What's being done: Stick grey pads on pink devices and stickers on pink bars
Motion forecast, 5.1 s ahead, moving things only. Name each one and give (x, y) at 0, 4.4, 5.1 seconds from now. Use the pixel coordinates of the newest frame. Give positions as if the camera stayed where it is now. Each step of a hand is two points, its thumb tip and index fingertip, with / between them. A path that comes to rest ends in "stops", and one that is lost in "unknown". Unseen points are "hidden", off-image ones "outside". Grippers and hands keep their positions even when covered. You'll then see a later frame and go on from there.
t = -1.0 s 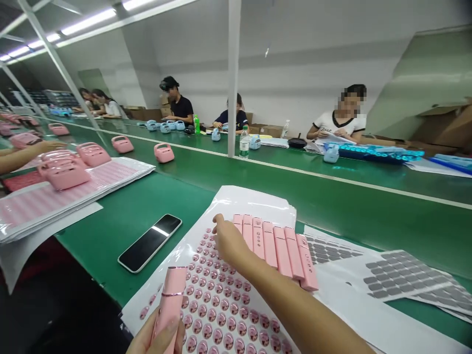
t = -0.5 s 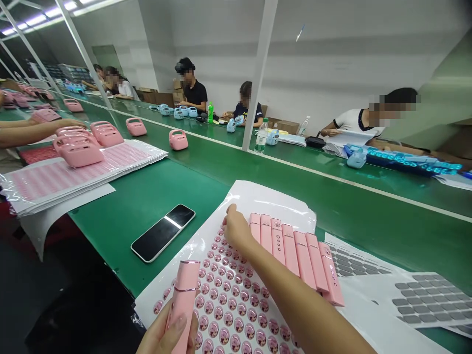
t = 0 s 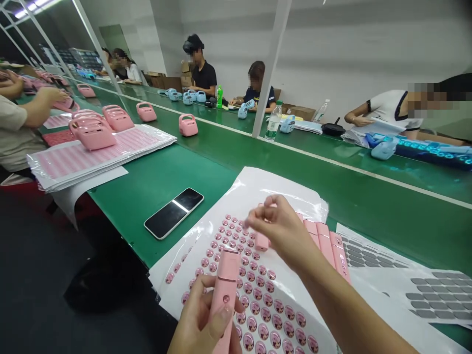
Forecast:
pink bar with silver band: hidden (193, 294) (245, 316)
right hand: (248, 218)/(261, 208) (230, 214)/(226, 204) (264, 283)/(259, 271)

